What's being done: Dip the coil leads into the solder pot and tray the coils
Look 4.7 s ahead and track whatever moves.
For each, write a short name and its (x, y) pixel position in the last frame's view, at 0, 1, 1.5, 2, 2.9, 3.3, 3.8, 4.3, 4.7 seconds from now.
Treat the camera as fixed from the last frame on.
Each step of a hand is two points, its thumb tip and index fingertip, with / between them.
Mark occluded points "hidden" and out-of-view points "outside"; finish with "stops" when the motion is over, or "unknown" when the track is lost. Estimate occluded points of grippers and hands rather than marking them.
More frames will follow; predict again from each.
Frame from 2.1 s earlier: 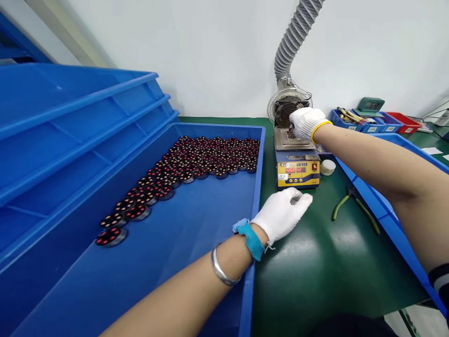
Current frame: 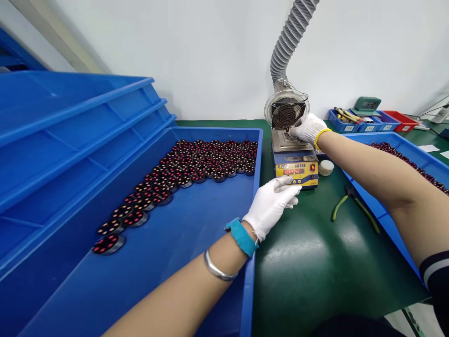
round wound coil: (293, 130) (400, 182) (442, 217) hidden hidden hidden hidden hidden hidden
round wound coil: (109, 244) hidden hidden (122, 253) (282, 198) (282, 202) (287, 201) stops
right hand: (291, 131)/(296, 134) (401, 183)/(392, 182) (444, 218)/(446, 212) (307, 236)/(294, 224) (298, 205)/(285, 196) (306, 205)/(287, 194) (296, 204)/(286, 191) (302, 202)/(294, 198) (303, 201)/(291, 194)

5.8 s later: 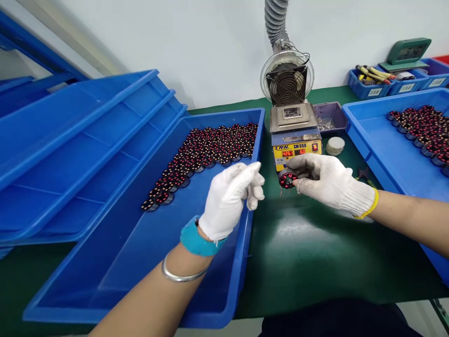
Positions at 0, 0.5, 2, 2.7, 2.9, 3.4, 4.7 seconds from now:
round wound coil: (288, 179) (288, 178) (301, 98) (296, 100) (293, 92) (272, 166) (297, 104)
left hand: (261, 163)/(262, 181) (285, 187)/(269, 204) (297, 198)/(297, 203) (303, 211)/(303, 200) (302, 204)/(301, 190) (276, 175)/(273, 168) (282, 177)/(283, 172)
right hand: (295, 185)/(285, 167) (294, 184)/(289, 170) (304, 106)/(302, 92) (297, 107)/(295, 94) (294, 101)/(294, 90) (274, 172)/(267, 154) (295, 101)/(298, 92)

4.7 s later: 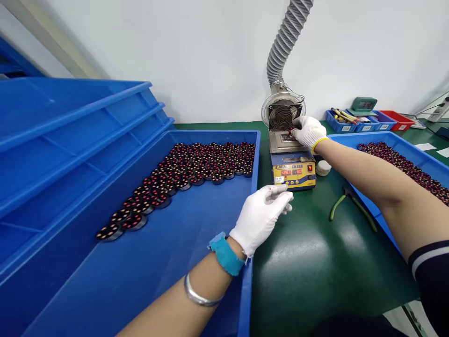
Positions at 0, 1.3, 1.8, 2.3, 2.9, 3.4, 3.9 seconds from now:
round wound coil: (293, 132) (415, 205) hidden hidden hidden hidden hidden
round wound coil: (109, 232) hidden hidden hidden (272, 191) (272, 206) (278, 205)
right hand: (292, 130)/(293, 123) (418, 209)/(410, 205) (404, 188)/(405, 185) (299, 237)/(289, 230) (296, 208)/(288, 192) (298, 188)/(290, 193) (295, 202)/(287, 194)

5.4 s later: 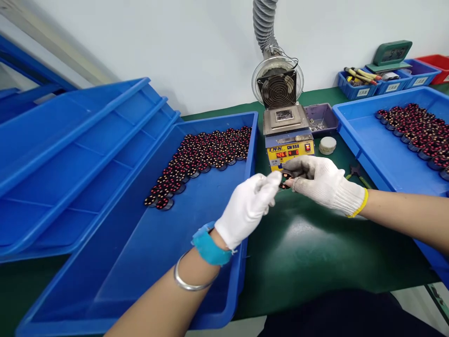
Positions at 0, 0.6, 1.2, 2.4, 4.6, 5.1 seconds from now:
round wound coil: (285, 179) (286, 168) (288, 92) (268, 164) (386, 142) outside
left hand: (275, 175)/(273, 197) (286, 186)/(284, 195) (300, 207)/(294, 219) (271, 174)/(269, 169) unknown
right hand: (286, 183)/(282, 170) (290, 171)/(287, 157) (292, 101)/(289, 91) (266, 168)/(261, 153) (386, 143)/(379, 143) outside

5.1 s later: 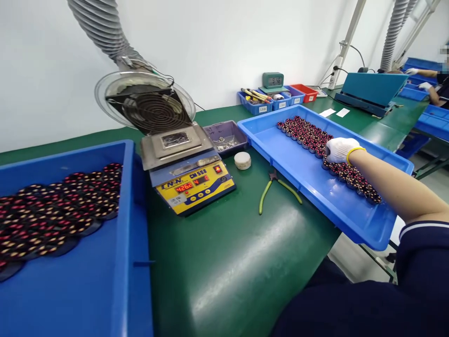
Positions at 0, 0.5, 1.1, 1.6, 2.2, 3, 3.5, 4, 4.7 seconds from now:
round wound coil: hidden hidden (185, 215) (186, 223) (190, 228) (175, 226) (190, 232) (190, 235) (196, 230)
right hand: (327, 159)/(327, 154) (230, 241)/(221, 227) (184, 229)/(175, 199) (199, 213)/(179, 209) (188, 213)/(179, 226) (203, 211)/(194, 202) (201, 223)/(198, 230) (200, 227)/(196, 226) (208, 223)/(206, 227)

